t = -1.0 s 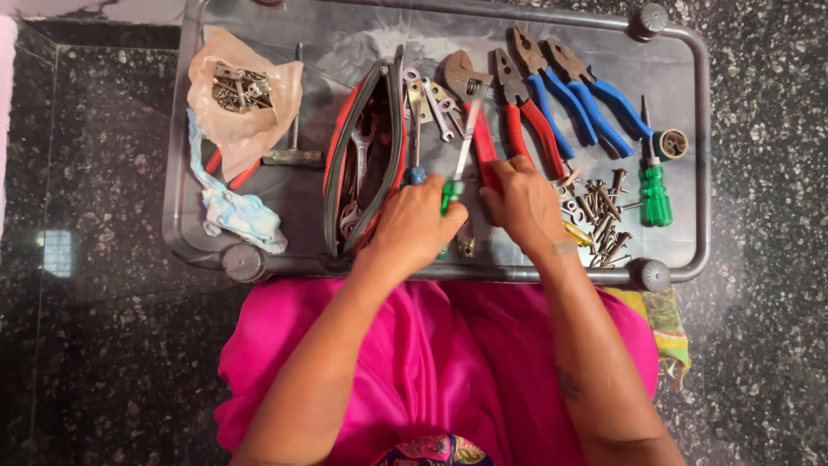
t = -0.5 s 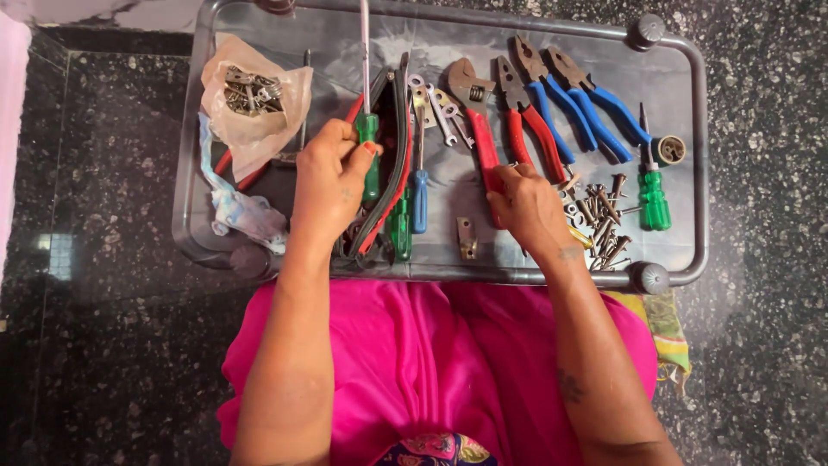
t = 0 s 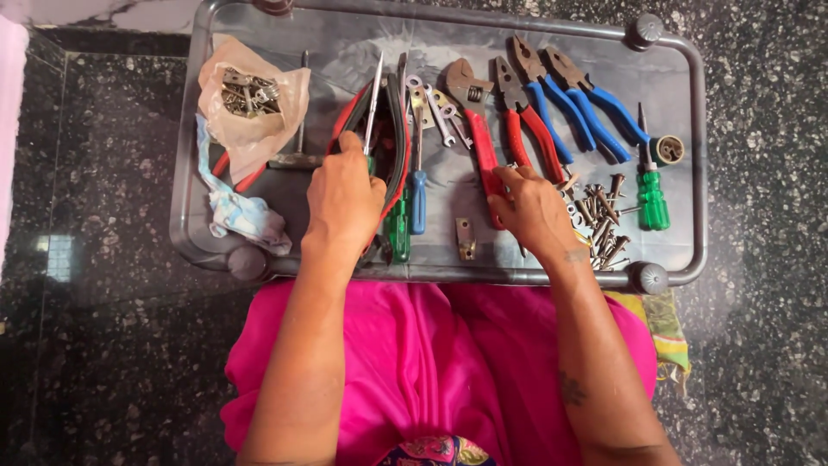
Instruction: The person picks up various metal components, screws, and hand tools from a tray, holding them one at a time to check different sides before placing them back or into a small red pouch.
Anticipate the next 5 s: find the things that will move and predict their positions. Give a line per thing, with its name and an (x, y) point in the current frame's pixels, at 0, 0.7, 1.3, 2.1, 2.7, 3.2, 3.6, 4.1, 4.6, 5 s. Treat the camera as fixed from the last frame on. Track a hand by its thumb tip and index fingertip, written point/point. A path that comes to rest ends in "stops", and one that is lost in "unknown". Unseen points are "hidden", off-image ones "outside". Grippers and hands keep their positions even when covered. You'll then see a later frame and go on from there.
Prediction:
long green-handled flat screwdriver: (367, 145) (368, 115) (351, 111) (365, 122) (355, 140) (346, 157) (337, 173) (378, 141) (383, 136) (382, 135)
shorter green-handled screwdriver with white collar: (649, 170) (649, 170) (645, 163) (661, 143) (516, 151) (485, 147) (470, 161) (442, 181) (441, 195) (445, 197)
red zippered pouch: (375, 155) (369, 159) (361, 163) (368, 163) (359, 164) (365, 163) (365, 172) stops
left hand: (370, 177)/(348, 148) (369, 165)/(354, 106) (348, 160)/(345, 129) (355, 152)/(362, 129) (367, 154)/(370, 115) (371, 141)/(369, 106) (342, 93)/(354, 92) (427, 131)/(431, 120) (417, 117)/(434, 119) (418, 122)/(422, 139)
right hand: (493, 200)/(495, 171) (485, 218)/(488, 197) (637, 178)/(642, 163) (678, 186)/(658, 174) (568, 183)/(535, 163) (510, 169)/(482, 174) (490, 177)/(468, 172) (452, 207)/(452, 175) (458, 197)/(442, 198) (461, 191)/(441, 207)

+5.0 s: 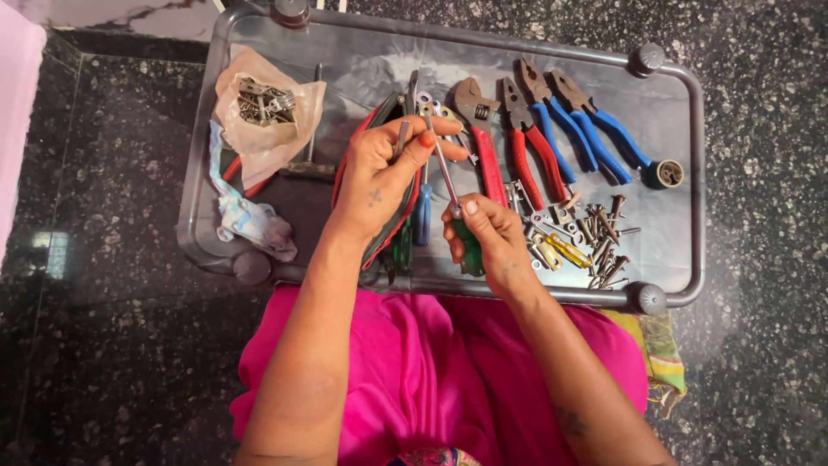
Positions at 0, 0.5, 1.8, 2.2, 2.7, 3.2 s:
long green-handled flat screwdriver: (397, 148) (385, 148) (350, 178) (357, 158) (417, 173) (544, 146)
shorter green-handled screwdriver with white collar: (457, 210) (452, 217) (653, 143) (643, 207) stops
left hand: (432, 137)/(435, 153) (424, 138)/(430, 128) (350, 104)/(359, 109) (334, 92)/(354, 89) (365, 118)/(392, 126) (383, 129)/(381, 112)
right hand: (469, 205)/(449, 219) (470, 206)/(440, 229) (650, 171)/(655, 152) (648, 223)/(657, 202) (460, 222)/(439, 198) (540, 182)/(533, 177)

